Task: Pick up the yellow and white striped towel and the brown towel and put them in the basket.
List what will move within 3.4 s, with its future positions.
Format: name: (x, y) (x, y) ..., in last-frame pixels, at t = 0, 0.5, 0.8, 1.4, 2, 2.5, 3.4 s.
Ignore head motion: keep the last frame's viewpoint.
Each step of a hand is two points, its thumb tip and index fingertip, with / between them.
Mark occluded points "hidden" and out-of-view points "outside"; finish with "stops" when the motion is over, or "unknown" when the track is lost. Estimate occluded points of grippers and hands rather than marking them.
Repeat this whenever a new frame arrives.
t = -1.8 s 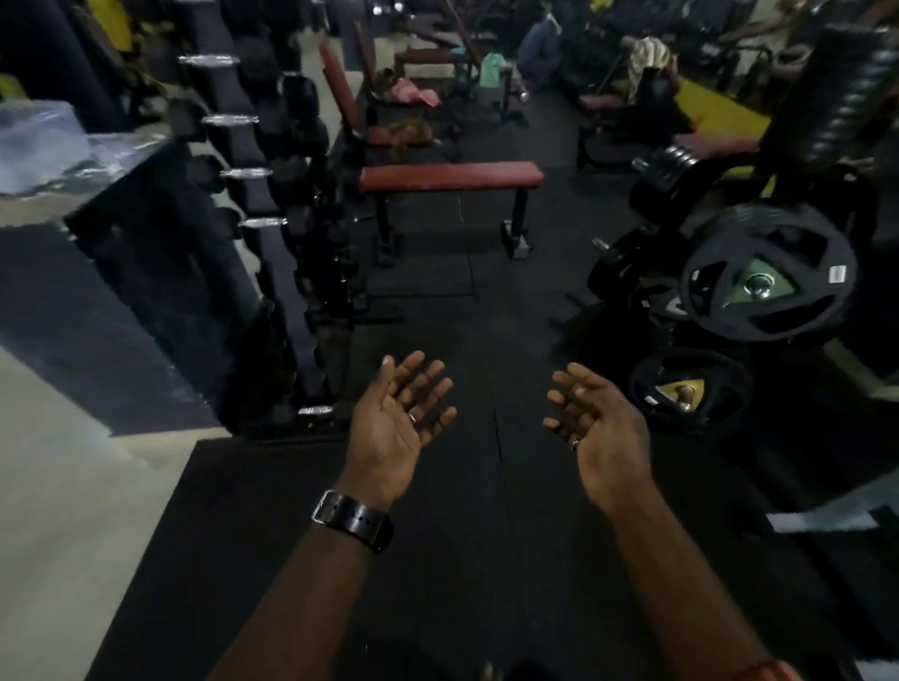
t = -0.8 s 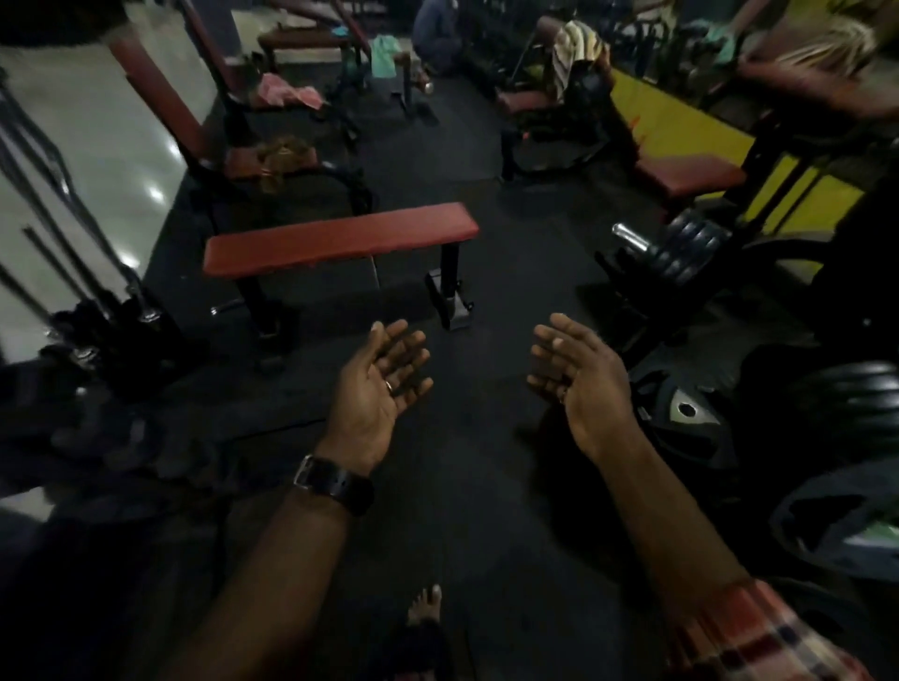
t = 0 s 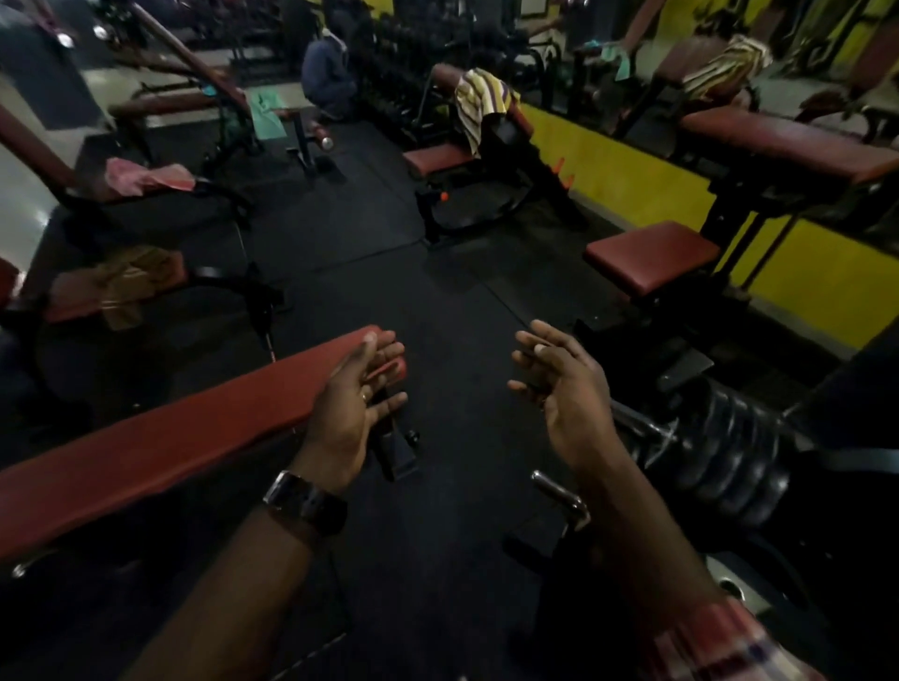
yellow, white and purple striped towel: (483, 101) (483, 101) (483, 101) (483, 101) (483, 101) (480, 98) (452, 94)
left hand: (370, 337)/(400, 336) (406, 182)/(422, 188) (438, 144)/(451, 151) (458, 95)/(465, 101) (447, 67)/(452, 71) (439, 68)/(443, 73) (421, 67)/(407, 71)
right hand: (537, 348)/(532, 327) (496, 202)/(494, 189) (515, 171)/(513, 160) (513, 111)/(510, 105) (489, 71)/(486, 65) (477, 67)/(479, 68) (423, 64)/(421, 55)

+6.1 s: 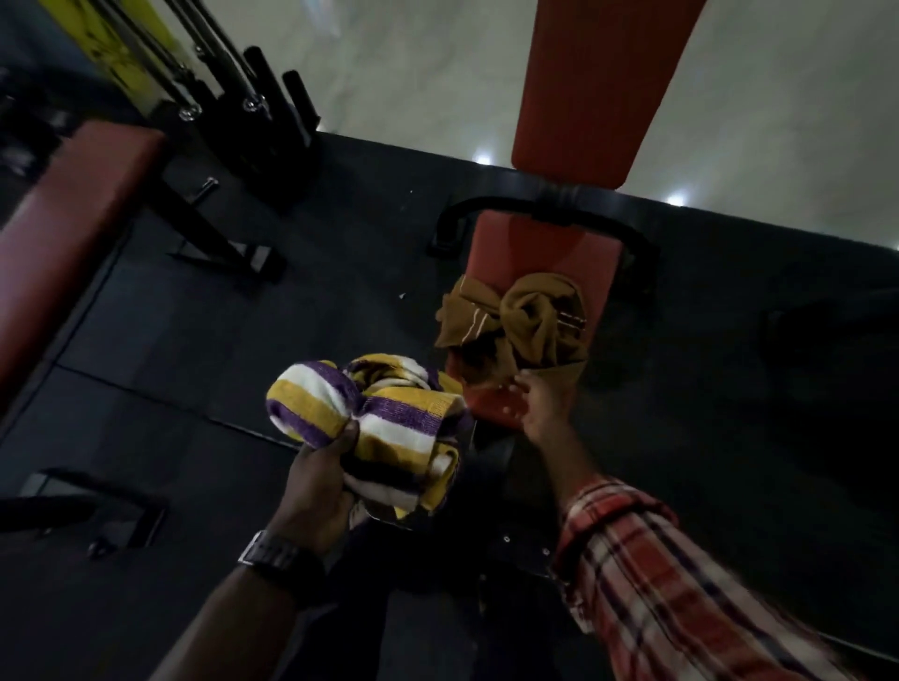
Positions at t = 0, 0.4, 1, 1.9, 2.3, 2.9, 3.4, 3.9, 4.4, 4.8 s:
yellow, white and purple striped towel: (379, 428) (324, 521) outside hidden hidden outside outside outside outside outside
brown towel: (515, 327) (510, 339) outside outside outside outside outside outside outside outside
left hand: (354, 426)/(364, 413) (293, 557)/(294, 521) outside unknown
right hand: (517, 374)/(511, 370) (534, 381)/(495, 371) unknown

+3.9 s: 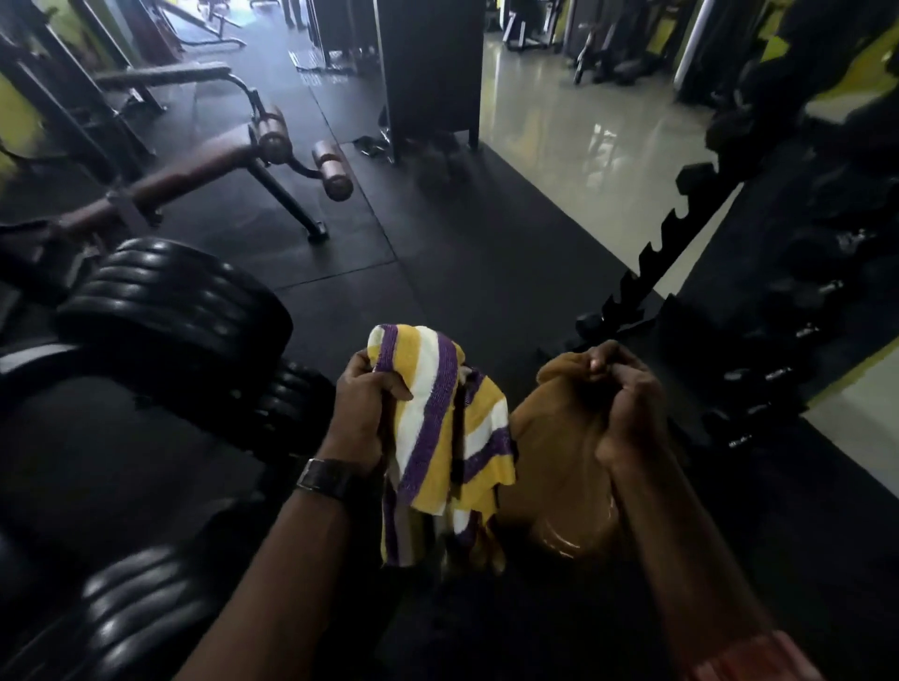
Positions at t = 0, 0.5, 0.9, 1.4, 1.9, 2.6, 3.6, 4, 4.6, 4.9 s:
yellow, white and purple striped towel: (437, 428) (439, 214) (436, 141) (393, 100) (388, 60) (369, 48) (316, 4) (274, 8) outside outside
brown towel: (559, 456) (508, 230) (482, 147) (430, 109) (415, 75) (392, 45) (312, 8) (269, 5) (198, 5) (152, 3)
left hand: (406, 399)/(404, 358) (426, 195)/(422, 171) (427, 121)/(417, 111) (386, 79)/(382, 78) (386, 42)/(379, 40) (364, 41)/(351, 35) (309, 1)/(297, 5) (268, 1)/(256, 2) (190, 1)/outside (147, 2)/(143, 6)
right hand: (596, 379)/(593, 375) (525, 172)/(524, 159) (484, 102)/(482, 86) (436, 77)/(429, 56) (418, 39)/(418, 31) (389, 11)/(389, 5) outside outside outside outside

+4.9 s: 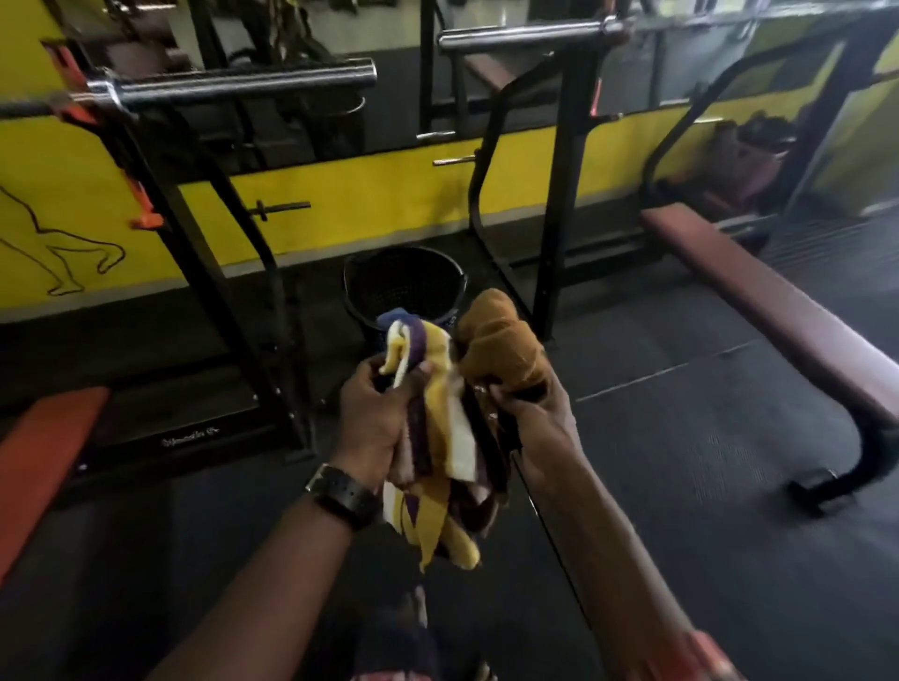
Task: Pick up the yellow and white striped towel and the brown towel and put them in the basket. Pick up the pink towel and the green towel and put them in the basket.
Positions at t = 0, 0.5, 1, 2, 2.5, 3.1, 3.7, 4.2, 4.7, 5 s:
yellow, white and purple striped towel: (434, 428) (392, 200) (395, 188) (401, 208) hidden hidden hidden hidden hidden hidden
brown towel: (500, 358) (489, 212) (446, 174) (396, 239) hidden hidden hidden hidden hidden hidden
left hand: (428, 366)/(408, 356) (373, 192)/(371, 200) (378, 203)/(376, 200) (307, 232)/(296, 228) (93, 519)/(65, 508) unknown
right hand: (486, 388)/(502, 350) (488, 194)/(493, 189) (447, 164)/(450, 155) (345, 211)/(334, 203) (142, 404)/(113, 400) unknown

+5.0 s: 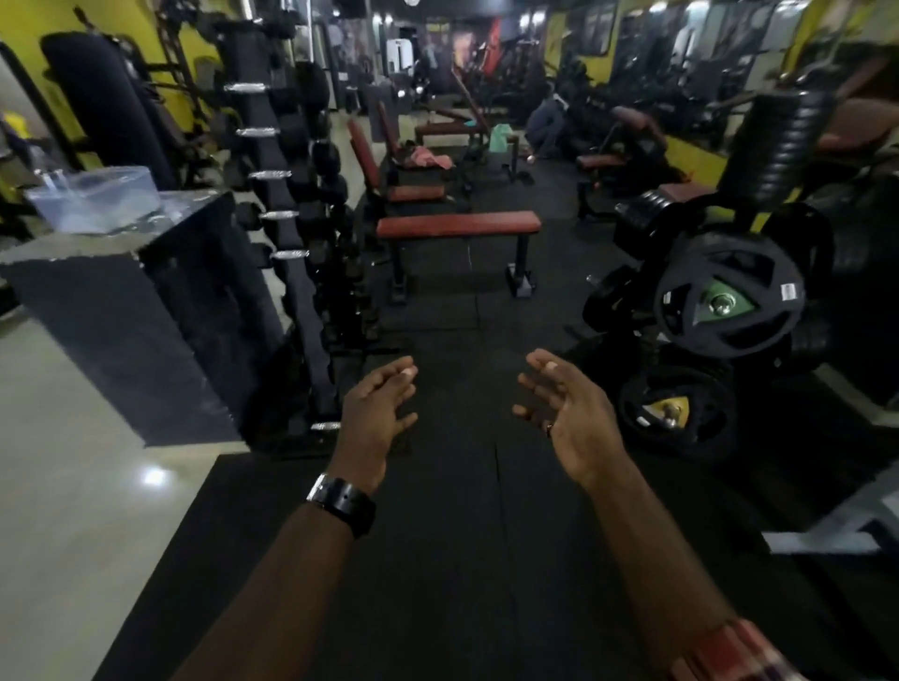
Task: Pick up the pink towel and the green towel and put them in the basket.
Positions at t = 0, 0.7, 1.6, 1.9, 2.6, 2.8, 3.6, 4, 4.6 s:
left hand: (408, 372)/(416, 359) (464, 197)/(469, 193) (502, 144)/(505, 141) (528, 135)/(530, 134) (570, 118)/(572, 117) (577, 116)/(579, 115) (546, 114)/(544, 114) (522, 106)/(521, 106) (498, 104)/(498, 102)
right hand: (549, 365)/(533, 353) (532, 197)/(526, 196) (545, 153)/(543, 151) (568, 144)/(566, 142) (602, 117)/(600, 116) (608, 115)/(606, 114) (564, 112)/(562, 112) (542, 105)/(539, 105) (513, 100)/(511, 100)

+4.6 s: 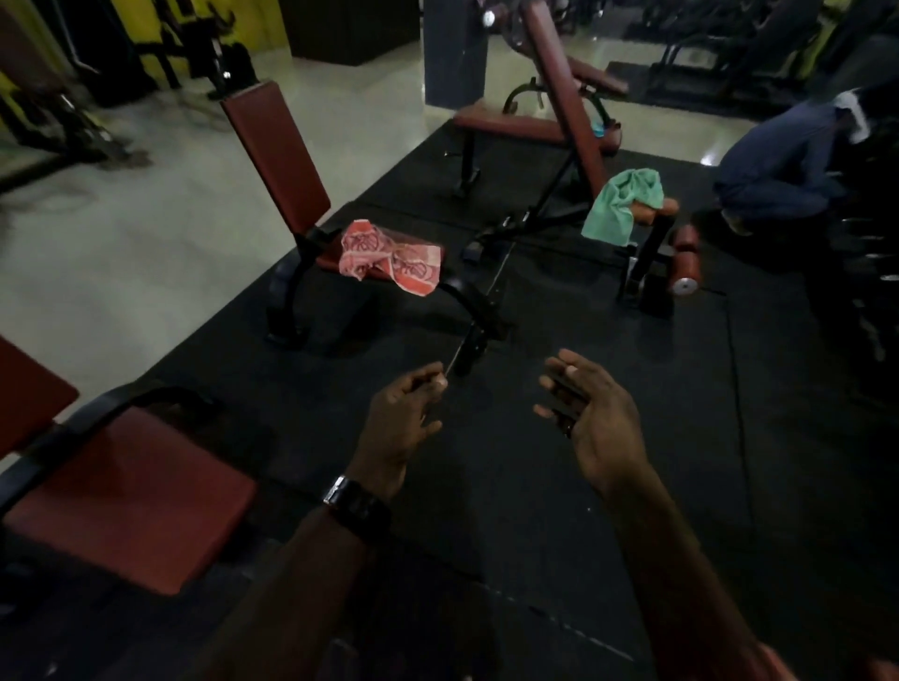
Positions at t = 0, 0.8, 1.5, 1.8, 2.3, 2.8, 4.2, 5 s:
pink patterned towel: (388, 257) (388, 257) (388, 257) (387, 255) (388, 236) (452, 186) (599, 184) (596, 184)
left hand: (440, 381)/(444, 364) (441, 191)/(442, 191) (401, 199)/(399, 204) (395, 215)/(384, 224) (401, 203)/(402, 199) (490, 135)/(492, 128) (621, 136)/(614, 124) unknown
right hand: (570, 372)/(559, 356) (494, 185)/(490, 183) (446, 174)/(442, 170) (431, 182)/(427, 180) (432, 168)/(428, 166) (485, 169)/(495, 166) (653, 150)/(650, 157) (633, 154)/(627, 157)

